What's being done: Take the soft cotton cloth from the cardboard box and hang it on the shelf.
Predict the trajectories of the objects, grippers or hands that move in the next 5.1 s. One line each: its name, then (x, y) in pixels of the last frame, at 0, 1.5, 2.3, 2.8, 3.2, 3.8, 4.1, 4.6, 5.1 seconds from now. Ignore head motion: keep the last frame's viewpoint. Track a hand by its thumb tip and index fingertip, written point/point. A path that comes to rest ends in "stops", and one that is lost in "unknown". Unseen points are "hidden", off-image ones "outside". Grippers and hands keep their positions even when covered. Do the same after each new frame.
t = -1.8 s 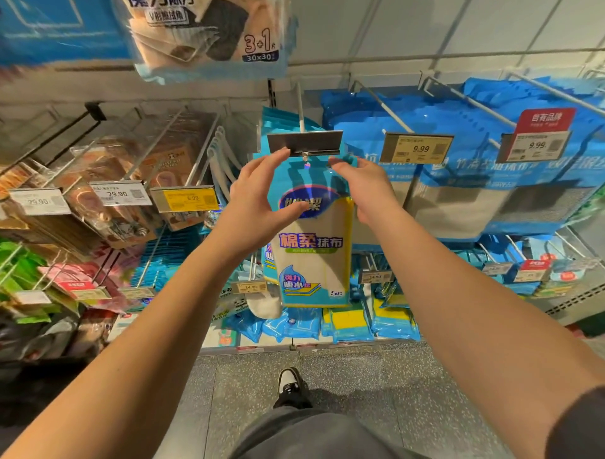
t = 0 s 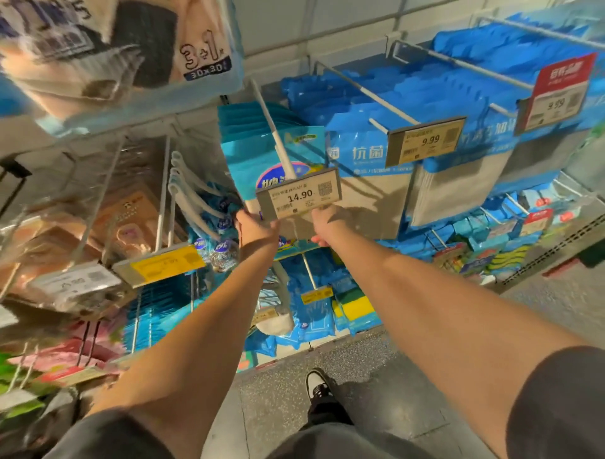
teal cotton cloth pack: (282, 185) hidden hidden hidden hidden hidden hidden (286, 207) (286, 207)
right hand: (313, 209)/(316, 226) outside outside outside outside outside unknown

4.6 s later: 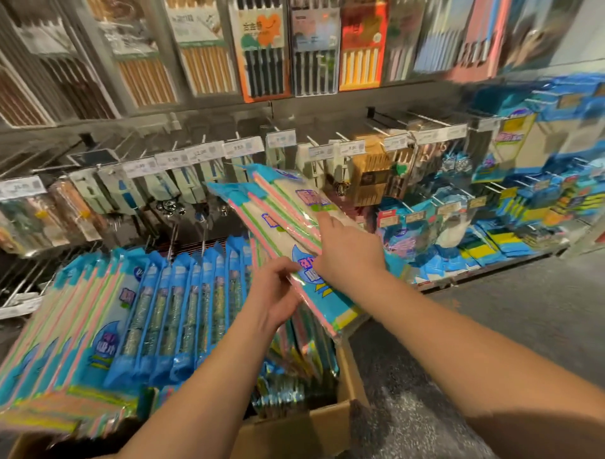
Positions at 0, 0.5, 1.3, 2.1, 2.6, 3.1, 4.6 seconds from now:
teal cotton cloth pack: (284, 260) (472, 271) (586, 206) outside outside (599, 156) (570, 119)
teal cotton cloth pack: (321, 237) (558, 230) outside outside outside outside (604, 102)
teal cotton cloth pack: (302, 241) (490, 246) outside (604, 161) (591, 171) (569, 161) (565, 121)
14.90 price tag: hidden (498, 120) (498, 120) (498, 120) (498, 120) (498, 120) (539, 98)
left hand: (306, 265)/(318, 253) (486, 240)/(486, 239) (604, 185)/(588, 194) outside/(595, 164) (600, 166)/(578, 165) (588, 166)/(576, 159) (569, 122)/(563, 115)
right hand: (324, 249)/(321, 206) (483, 244)/(473, 220) outside outside outside outside/(604, 111) (553, 104)/(553, 107)

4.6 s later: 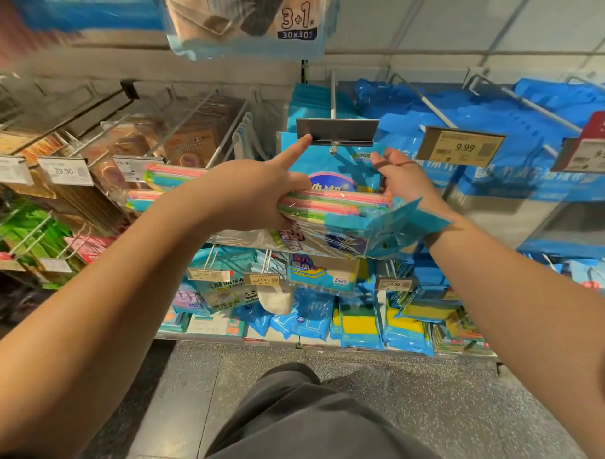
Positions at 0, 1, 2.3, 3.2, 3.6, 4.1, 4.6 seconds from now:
teal cotton cloth pack: (274, 213) (297, 234) (237, 284) (299, 206) (294, 203) (290, 207) (289, 209)
teal cotton cloth pack: (288, 210) (311, 246) (396, 253) (336, 221) (328, 218) (332, 195) (328, 183)
14.90 price tag: (337, 132) (332, 158) (332, 158) (336, 132) stops
left hand: (293, 217)/(308, 193) (292, 256)/(300, 214) (280, 282)/(275, 266) (309, 201)/(308, 189) (306, 197)/(300, 187) (303, 203)/(302, 191) (301, 204)/(303, 194)
right hand: (370, 152)/(369, 159) (451, 209)/(426, 223) (428, 189)/(425, 188) (372, 157)/(368, 159) (364, 147)/(362, 157) (371, 135)/(363, 142) (365, 133)/(368, 135)

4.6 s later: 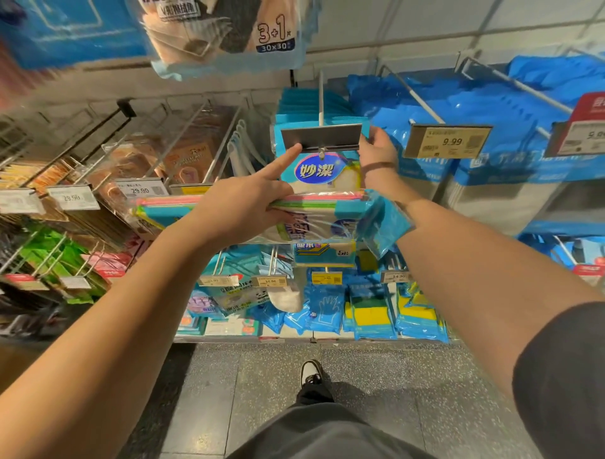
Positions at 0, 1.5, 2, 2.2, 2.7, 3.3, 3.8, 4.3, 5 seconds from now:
teal cotton cloth pack: (284, 218) (329, 224) (327, 225) (328, 220) (325, 213) (318, 209) (316, 183) (325, 193) (325, 193)
teal cotton cloth pack: (323, 185) (321, 122) (321, 122) (321, 122) hidden hidden hidden hidden hidden
14.90 price tag: (321, 137) (321, 138) (321, 137) (321, 137) (321, 138) (322, 164) stops
left hand: (295, 212)/(297, 201) (309, 195)/(300, 151) (306, 194)/(300, 153) (307, 194)/(299, 152) (307, 198)/(302, 160) (305, 221)/(291, 223) (299, 205)/(288, 204) (264, 263)/(256, 257) outside
right hand: (356, 132)/(359, 133) (351, 163)/(349, 160) (339, 158)/(338, 157) (343, 151)/(348, 148) (347, 150)/(351, 147) (348, 215)/(361, 223) (343, 201)/(339, 202) (329, 260)/(328, 266) outside

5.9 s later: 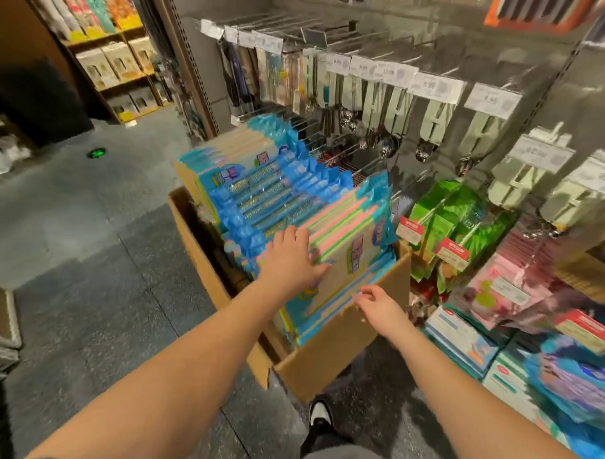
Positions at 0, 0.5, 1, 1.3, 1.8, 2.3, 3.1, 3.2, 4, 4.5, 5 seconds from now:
teal cotton cloth pack: (345, 260) (349, 258) (333, 248) (347, 258) outside hidden hidden hidden hidden hidden hidden
teal cotton cloth pack: (336, 237) (341, 245) (326, 231) (331, 251) outside outside outside outside outside outside outside
teal cotton cloth pack: (326, 222) (333, 232) (314, 220) (316, 246) outside outside outside outside outside outside outside
left hand: (331, 261)/(306, 228) (342, 268)/(315, 239) (327, 238)/(307, 215) (319, 290)/(300, 260) outside unknown
right hand: (354, 292)/(357, 290) (350, 276)/(358, 271) (352, 249)/(365, 247) (385, 258)/(386, 253) outside unknown

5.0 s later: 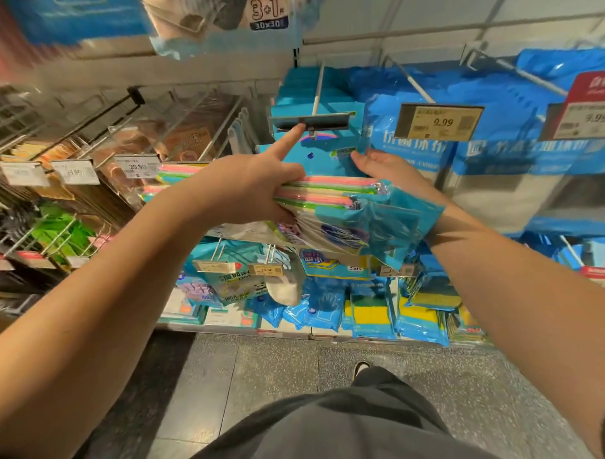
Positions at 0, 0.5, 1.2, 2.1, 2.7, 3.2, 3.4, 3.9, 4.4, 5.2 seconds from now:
teal cotton cloth pack: (326, 203) (320, 202) (318, 175) (302, 171) stops
teal cotton cloth pack: (293, 213) (297, 211) (286, 213) (307, 214) (423, 245) (419, 242) (390, 238) (351, 211) (329, 189) (310, 202)
teal cotton cloth pack: (288, 189) (293, 187) (282, 188) (289, 185) (241, 202) (230, 194) (222, 190) (210, 171) (234, 189) (245, 188)
14.90 price tag: (311, 123) (310, 120) (310, 116) (302, 114) (308, 116) (309, 117) (309, 117) (308, 118) (308, 128) (308, 113)
left hand: (289, 216)/(292, 188) (286, 214)/(284, 184) (280, 214)/(283, 184) (297, 218)/(265, 182) (286, 203)/(271, 184) (273, 208)/(270, 189) (268, 207)/(260, 188) (254, 199)/(245, 182) (261, 202)/(255, 187) (269, 192)/(253, 175)
right hand: (345, 148)/(349, 156) (352, 140)/(348, 151) (364, 132)/(362, 144) (415, 192)/(408, 182) (511, 189)/(508, 189) (453, 173)/(449, 179) (399, 171)/(397, 180) (352, 137)/(352, 133) (312, 157)/(320, 149) (306, 141)/(318, 143)

